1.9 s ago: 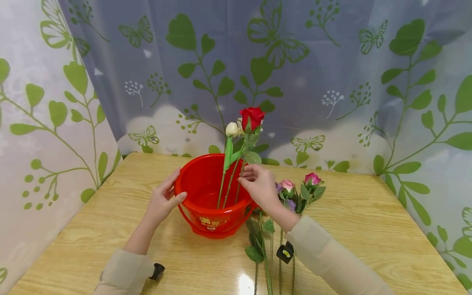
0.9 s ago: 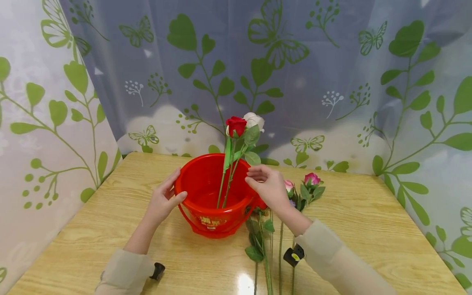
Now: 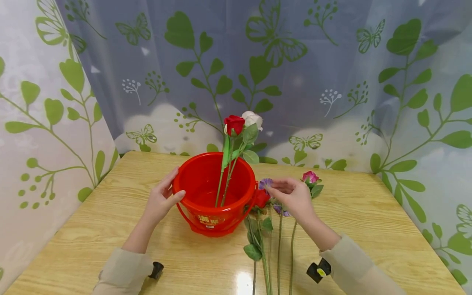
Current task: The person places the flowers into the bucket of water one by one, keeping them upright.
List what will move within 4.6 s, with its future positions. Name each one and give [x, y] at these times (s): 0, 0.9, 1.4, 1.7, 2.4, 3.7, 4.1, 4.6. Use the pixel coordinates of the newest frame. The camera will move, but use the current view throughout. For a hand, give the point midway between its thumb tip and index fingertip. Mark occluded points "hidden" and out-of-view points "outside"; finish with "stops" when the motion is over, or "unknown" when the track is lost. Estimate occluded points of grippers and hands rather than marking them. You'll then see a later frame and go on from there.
right hand: [268, 184] [292, 204] [296, 215] [297, 220] [293, 223] [290, 223] [293, 222] [298, 215]

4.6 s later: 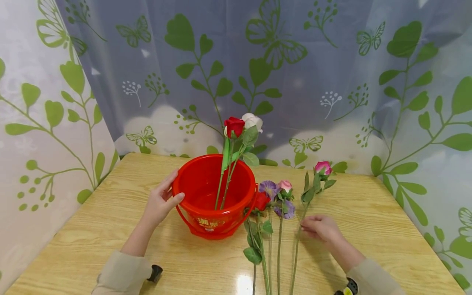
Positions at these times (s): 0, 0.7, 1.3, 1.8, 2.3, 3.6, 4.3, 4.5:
hot pink rose: [313, 189] [322, 166] [321, 141] [322, 117] [325, 90] [296, 84] [273, 114] [271, 116]
right hand: [299, 218] [302, 201] [299, 182] [295, 165] [294, 142] [264, 132] [249, 156] [248, 159]

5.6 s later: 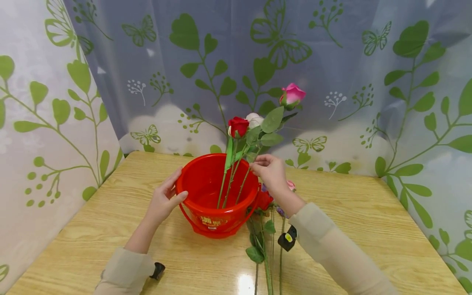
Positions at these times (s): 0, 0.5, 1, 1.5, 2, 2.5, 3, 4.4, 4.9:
hot pink rose: [274, 125] [275, 130] [277, 134] stops
right hand: [251, 161] [253, 161] [253, 163] [252, 163] [253, 164] [255, 165] [261, 170] [286, 198] [292, 214]

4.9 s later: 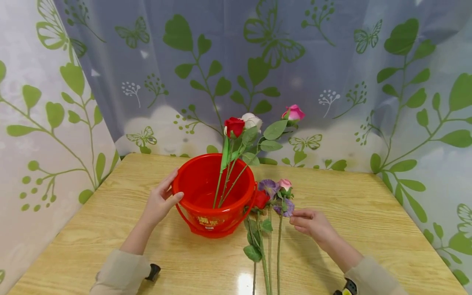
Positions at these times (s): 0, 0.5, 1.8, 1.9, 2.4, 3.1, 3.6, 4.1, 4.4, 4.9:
light pink rose: [283, 197] [283, 197] [284, 197] [284, 197] [285, 197] [295, 190] [303, 177] [303, 164] [304, 158] [303, 140]
right hand: [289, 212] [286, 220] [277, 219] [277, 219] [277, 220] [285, 214] [290, 205] [292, 196] [290, 191] [287, 175]

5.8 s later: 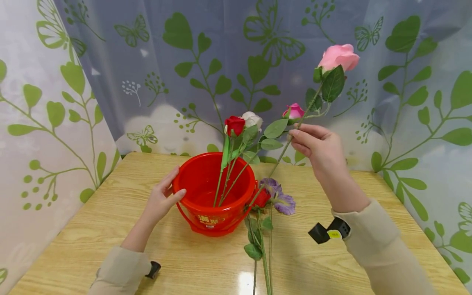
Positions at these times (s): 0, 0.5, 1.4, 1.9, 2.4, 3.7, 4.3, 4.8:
light pink rose: [322, 91] [300, 85] [247, 125] [233, 135] [225, 142] [205, 142] stops
right hand: [291, 130] [268, 125] [233, 154] [226, 166] [222, 173] [225, 173] [241, 177] [258, 185]

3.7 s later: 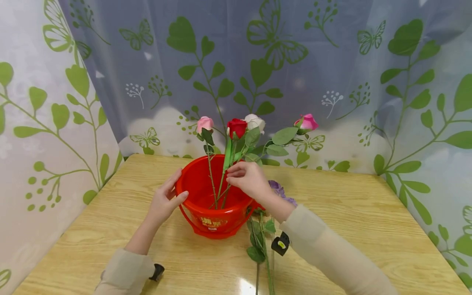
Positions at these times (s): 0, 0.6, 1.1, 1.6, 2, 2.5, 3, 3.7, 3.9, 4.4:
right hand: [228, 175] [244, 179] [261, 187] [273, 197] [275, 206] [278, 219] [276, 232] stops

